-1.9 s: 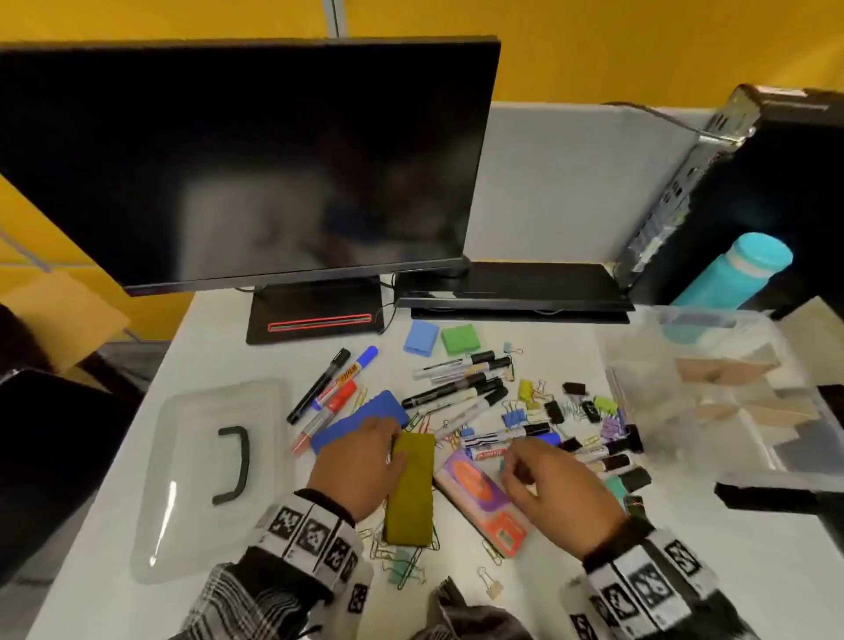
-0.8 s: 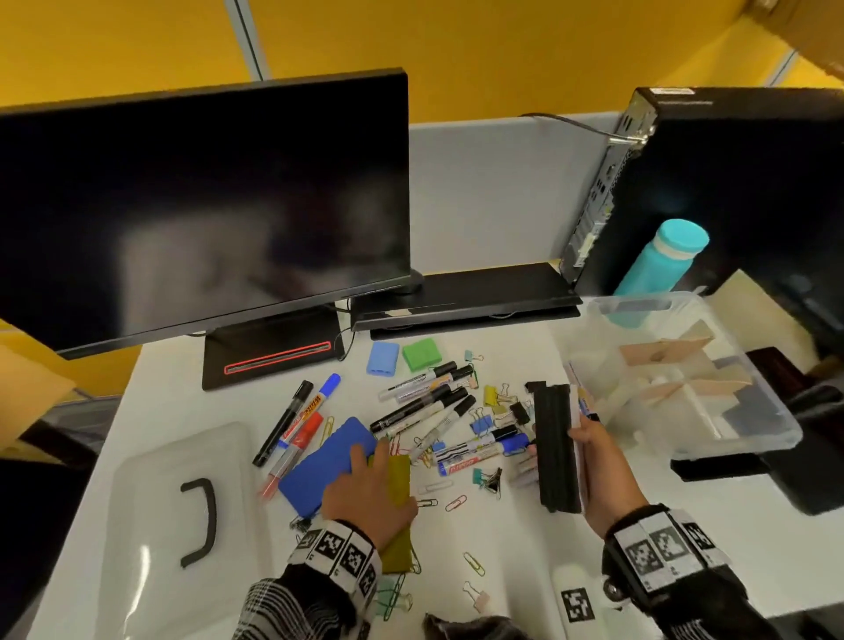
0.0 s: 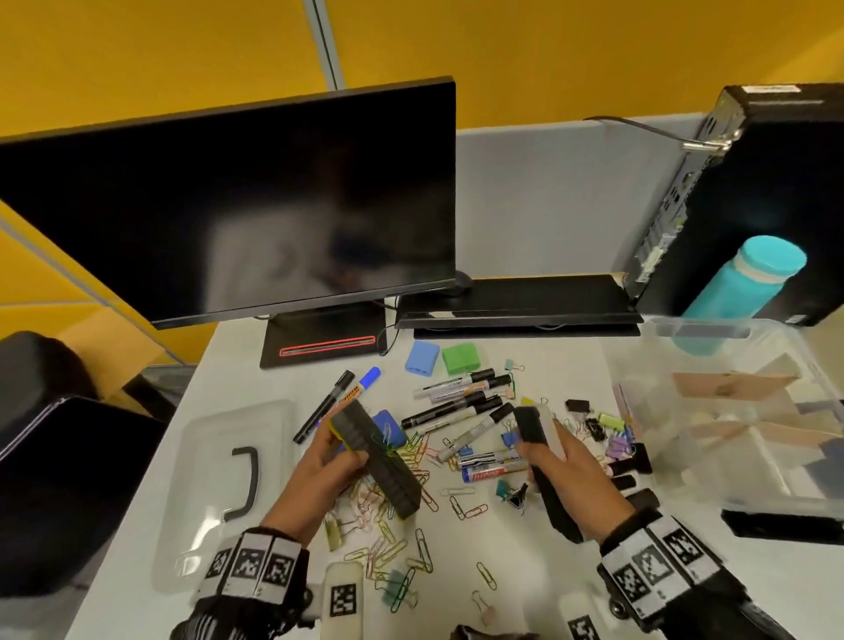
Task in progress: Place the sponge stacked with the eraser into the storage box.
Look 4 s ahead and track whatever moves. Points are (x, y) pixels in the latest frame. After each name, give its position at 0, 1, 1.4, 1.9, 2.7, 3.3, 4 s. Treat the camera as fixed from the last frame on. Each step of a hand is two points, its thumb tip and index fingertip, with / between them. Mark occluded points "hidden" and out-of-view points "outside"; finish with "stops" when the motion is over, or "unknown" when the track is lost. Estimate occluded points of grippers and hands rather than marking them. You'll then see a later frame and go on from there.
pink and purple board eraser: (549, 468) (428, 455) (453, 481) (460, 505) (513, 447) (432, 480) (432, 466)
yellow-backed black sponge: (376, 458) (392, 444) (386, 428) (384, 423) (485, 449) (401, 489) (404, 468)
blue-backed black sponge: (386, 430) (386, 430) (386, 430) (386, 430) (373, 440) (378, 416) (390, 398)
left hand: (367, 457)/(364, 405) (388, 444)/(400, 413) (383, 426)/(388, 384) (381, 420)/(377, 378) (385, 463)/(366, 409) (372, 434)/(397, 416) (385, 419)/(415, 400)
right hand: (518, 441)/(511, 432) (411, 475)/(411, 412) (442, 502)/(431, 441) (453, 521)/(445, 473) (469, 456)/(498, 425) (412, 521)/(392, 441) (411, 501)/(402, 435)

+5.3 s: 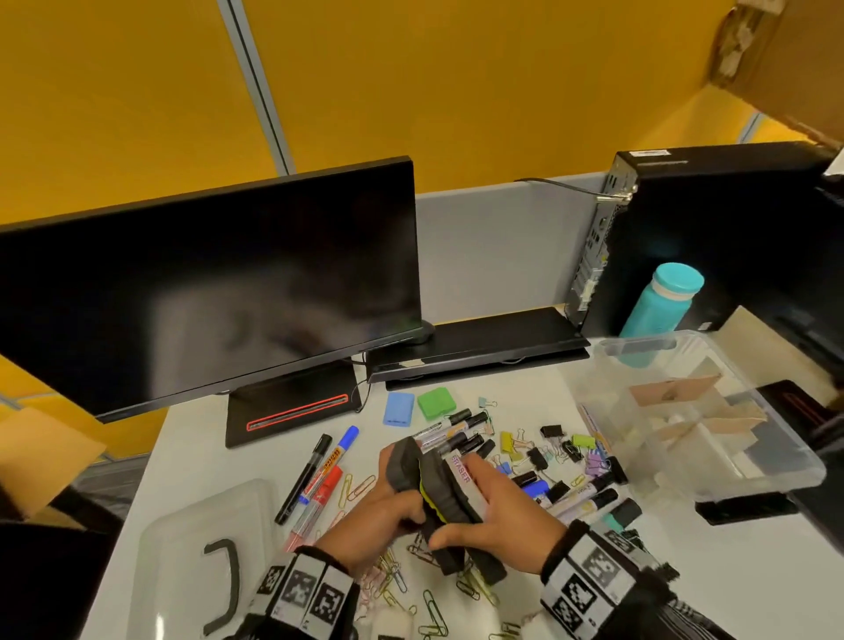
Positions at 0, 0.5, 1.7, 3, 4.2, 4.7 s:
pink and purple board eraser: (468, 501) (428, 508) (625, 440) (677, 361) (651, 378) (649, 376)
yellow-backed black sponge: (442, 501) (405, 499) (604, 400) (668, 350) (646, 374) (645, 373)
blue-backed black sponge: (405, 472) (384, 475) hidden (650, 345) (630, 375) (631, 371)
left hand: (425, 522)/(428, 461) (441, 504)/(421, 451) (584, 387)/(544, 354) (649, 366)/(647, 332) (651, 385)/(616, 394) (542, 377)/(528, 340)
right hand: (426, 536)/(436, 471) (382, 544)/(416, 462) (630, 439)/(625, 405) (693, 370)/(682, 327) (659, 367)/(662, 384) (631, 363)/(620, 354)

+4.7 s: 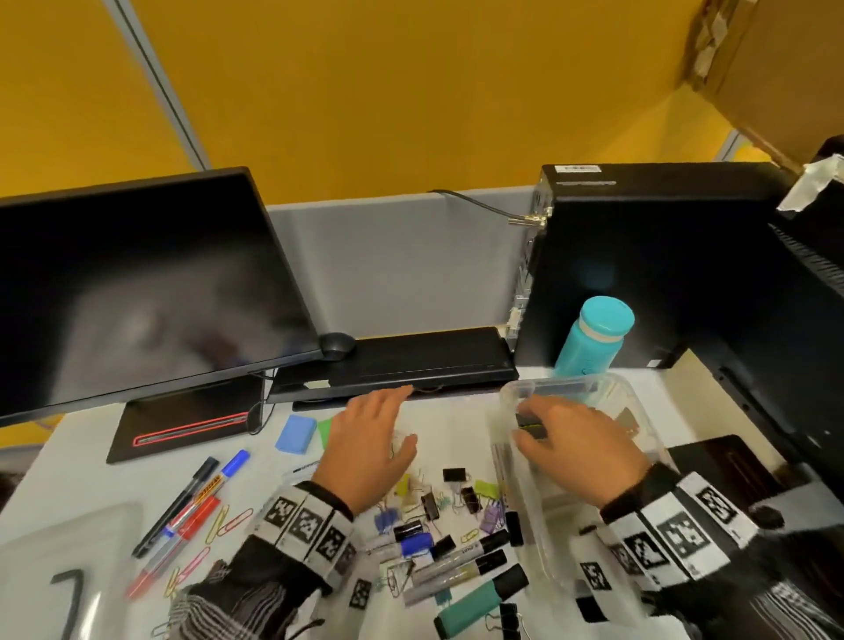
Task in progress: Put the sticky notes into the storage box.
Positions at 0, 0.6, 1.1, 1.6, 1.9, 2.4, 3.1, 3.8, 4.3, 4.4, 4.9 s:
green sticky note pack: (324, 430) (326, 433) (341, 396) (558, 397) (535, 423) stops
blue sticky note pack: (295, 434) (304, 435) (284, 434) (329, 459) (365, 469) (473, 447) (589, 398) (579, 421) stops
pair of black markers: (299, 500) (299, 500) (299, 500) (299, 500) (299, 500) (299, 500) (299, 500) (299, 500) (299, 500) (299, 500) (323, 492)
left hand: (417, 427)/(413, 381) (286, 452)/(316, 412) (299, 453)/(284, 412) (343, 480)/(330, 435) (376, 488)/(362, 443) (491, 473)/(468, 422) (538, 442)/(528, 386) (538, 448)/(524, 393) (423, 442)/(430, 399) (355, 455)/(365, 436) (319, 514)/(311, 491)
right hand: (511, 424)/(509, 407) (337, 441)/(329, 408) (336, 407)/(346, 387) (572, 402)/(579, 377) (540, 416)/(553, 405) (539, 389)/(535, 392) (593, 399)/(583, 384) (594, 413)/(591, 397) (548, 377)/(546, 382) (495, 408)/(492, 419) (353, 508)/(343, 488)

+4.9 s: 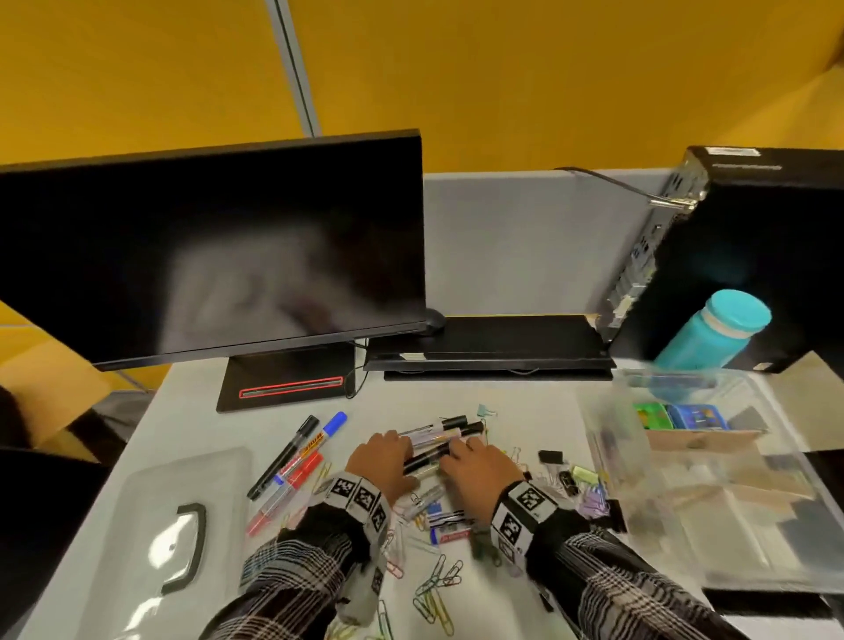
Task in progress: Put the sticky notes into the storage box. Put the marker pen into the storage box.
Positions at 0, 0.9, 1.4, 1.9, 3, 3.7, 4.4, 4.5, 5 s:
pair of black markers: (425, 459) (389, 459) (483, 469) (509, 485) (694, 474) stops
bunch of white markers with black caps: (446, 437) (440, 425) (722, 429) (700, 463) hidden hidden hidden hidden hidden
pair of gray and cream markers: (556, 542) (556, 542) (556, 542) (556, 542) (556, 542) (576, 530) (570, 534) (574, 528) (428, 473)
teal highlighter: (577, 578) (577, 578) (577, 578) (577, 578) (577, 578) (558, 602) (614, 545) (623, 545) (481, 515)
left hand: (420, 479)/(409, 457) (368, 470)/(368, 471) (458, 480)/(460, 484) (483, 498)/(486, 502) (668, 418)/(695, 429) (561, 544)/(556, 520) (571, 544)/(552, 509) (575, 537)/(553, 507) (431, 490)/(424, 502)
right hand: (458, 477)/(444, 457) (465, 438)/(465, 421) (782, 428)/(750, 402) (712, 454)/(699, 446) (775, 504)/(804, 461) outside/(575, 614) (615, 566)/(600, 524) (626, 562)/(611, 517) (497, 521)/(483, 496)

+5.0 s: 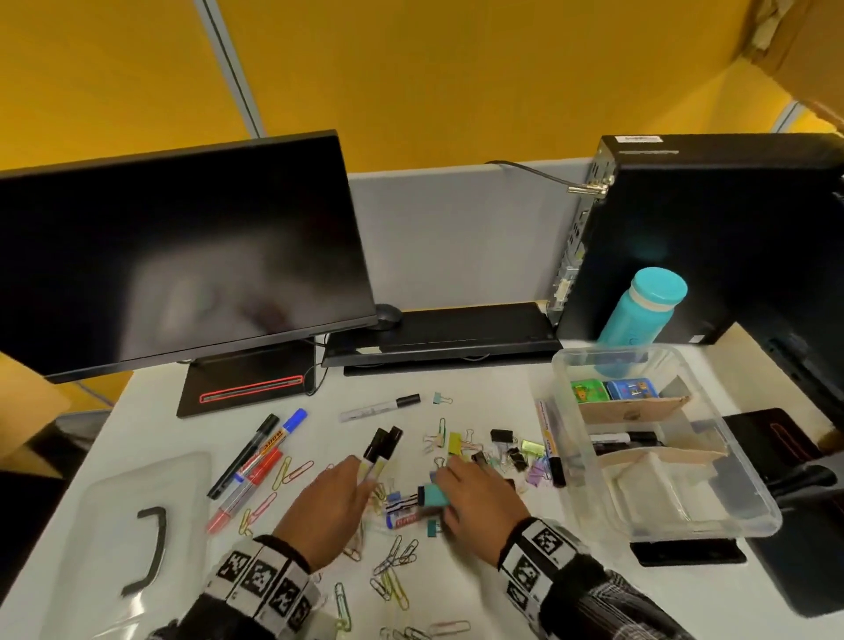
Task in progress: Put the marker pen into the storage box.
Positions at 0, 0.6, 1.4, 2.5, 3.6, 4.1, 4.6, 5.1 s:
thin white marker with black cap: (380, 406) (380, 406) (380, 406) (380, 406) (401, 402) (395, 410) (343, 410) (274, 432)
pair of gray and cream markers: (376, 457) (362, 471) (426, 460) (645, 430) (647, 438) stops
teal highlighter: (434, 495) (413, 503) (619, 421) hidden (612, 438) stops
pair of whiteboard markers with blue and black caps: (404, 512) (384, 506) (604, 429) hidden hidden hidden hidden hidden
gray marker with orange label: (550, 443) (550, 443) (550, 443) hidden hidden hidden (520, 417) (489, 413)
left hand: (377, 472)/(372, 484) (352, 489)/(350, 489) (421, 477)/(414, 489) (629, 423)/(631, 412) (403, 406)/(414, 385) (374, 419)/(375, 404) (331, 424)/(331, 421) (269, 455)/(252, 438)
right hand: (444, 497)/(432, 476) (432, 508)/(422, 479) (631, 427)/(612, 402) (708, 459)/(716, 420) (552, 439)/(543, 407) (502, 439)/(527, 402) (519, 437)/(530, 419) (487, 424)/(485, 407)

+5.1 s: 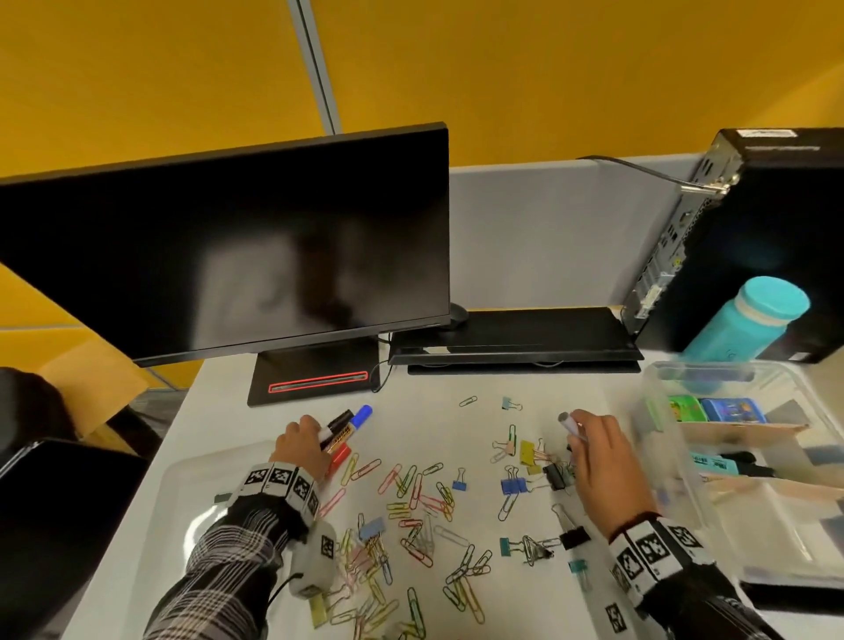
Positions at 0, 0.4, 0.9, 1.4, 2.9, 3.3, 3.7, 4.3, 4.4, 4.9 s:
thin white marker with black cap: (335, 425) (339, 431) (297, 418) (322, 419) (465, 443) (475, 439) (481, 439) (761, 434) (760, 435) hidden
all-black marker: (323, 443) (345, 437) (275, 476) (322, 461) (490, 493) (497, 488) (498, 492) (633, 475) (657, 472) (777, 457)
white marker with blue cap: (346, 431) (349, 425) (307, 417) (333, 420) (500, 447) (508, 445) (515, 448) (800, 458) (788, 460) (748, 455)
marker with red cap: (336, 461) (336, 461) (304, 500) (409, 411) (712, 464) (757, 473) (757, 473) (757, 473) (757, 473) hidden
gray marker with orange label: (571, 425) (450, 441) (313, 491) (424, 427) (728, 448) (725, 441) (731, 453) hidden hidden hidden
left hand: (337, 450)/(320, 432) (344, 459)/(322, 444) (297, 444)/(292, 436) (334, 444)/(334, 446) (503, 471)/(503, 468) (511, 470)/(512, 469) (516, 473)/(512, 463) (760, 450)/(736, 429) (756, 455)/(739, 442) (723, 469)/(725, 467)
right hand: (572, 437)/(568, 418) (455, 448)/(457, 450) (329, 487)/(320, 475) (432, 434)/(433, 417) (730, 464)/(705, 452) (734, 458)/(705, 442) (784, 429)/(754, 414) (818, 480)/outside (817, 481)/outside (815, 484)/outside

